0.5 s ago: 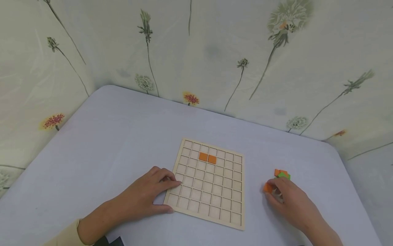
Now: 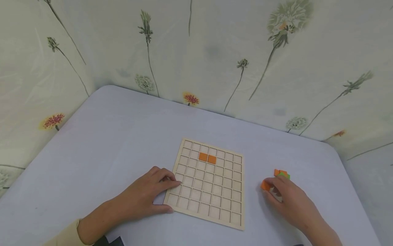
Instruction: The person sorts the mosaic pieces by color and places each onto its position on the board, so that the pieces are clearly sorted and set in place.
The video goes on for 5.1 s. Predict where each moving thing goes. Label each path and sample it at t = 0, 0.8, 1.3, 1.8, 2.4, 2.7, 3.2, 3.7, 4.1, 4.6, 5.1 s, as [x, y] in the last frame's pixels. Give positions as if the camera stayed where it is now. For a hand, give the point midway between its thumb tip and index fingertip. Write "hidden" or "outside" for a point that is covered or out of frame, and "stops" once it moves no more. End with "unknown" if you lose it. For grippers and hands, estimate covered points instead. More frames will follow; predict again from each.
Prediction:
orange square mosaic tile: [265, 185] [256, 181] [249, 179] [243, 175] [240, 174] [237, 172] [231, 169] [224, 165] [222, 165] stops
right hand: [268, 187] [260, 182] [253, 179] [247, 176] [243, 174] [242, 173] [236, 169] [230, 166] [228, 165] stops

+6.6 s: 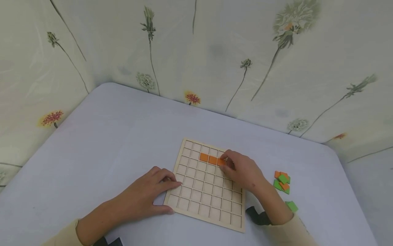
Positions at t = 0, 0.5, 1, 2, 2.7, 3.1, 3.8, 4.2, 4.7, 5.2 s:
right hand: [228, 162] [228, 162] [232, 165] [242, 175] [259, 179] [268, 183] [280, 184] [284, 186] [289, 187] [289, 188]

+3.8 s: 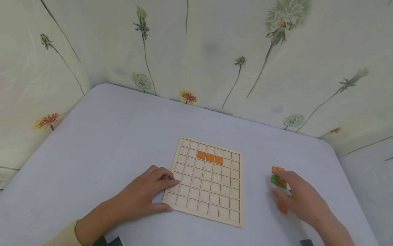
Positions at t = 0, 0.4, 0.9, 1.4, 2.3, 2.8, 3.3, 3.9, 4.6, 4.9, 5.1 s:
orange square mosaic tile: [281, 181] [281, 181] [281, 181] [281, 181] [281, 181] [281, 182] [278, 180] [271, 176] [255, 177] [249, 181] [249, 182]
right hand: [276, 179] [281, 181] [286, 182] [286, 183] [287, 183] [286, 183] [283, 179] [275, 175] [261, 177] [256, 180] [255, 182]

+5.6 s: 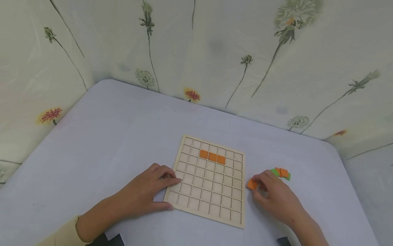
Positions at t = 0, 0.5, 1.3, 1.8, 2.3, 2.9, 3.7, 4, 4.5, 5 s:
orange square mosaic tile: [252, 184] [252, 184] [250, 183] [251, 183] [250, 183] [251, 183] [250, 183] [248, 182] [244, 179] [240, 175]
right hand: [257, 185] [257, 183] [256, 182] [257, 182] [256, 182] [256, 182] [255, 182] [253, 181] [249, 178] [245, 174]

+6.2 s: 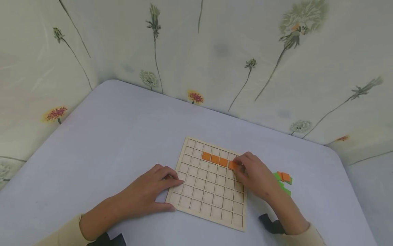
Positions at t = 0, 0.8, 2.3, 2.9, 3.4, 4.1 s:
right hand: [240, 165] [239, 164] [248, 169] [263, 177] [274, 183] [285, 187]

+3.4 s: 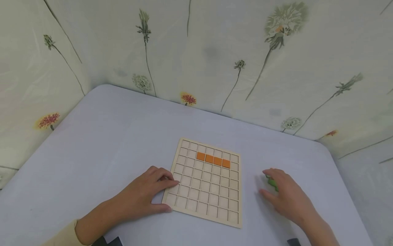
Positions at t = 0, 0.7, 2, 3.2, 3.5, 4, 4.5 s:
orange square mosaic tile: hidden [281, 208] [280, 206] [278, 197] [275, 196] [270, 194] [266, 192]
right hand: [266, 179] [278, 182] [281, 205] [281, 195] [279, 195] [274, 194] [271, 192]

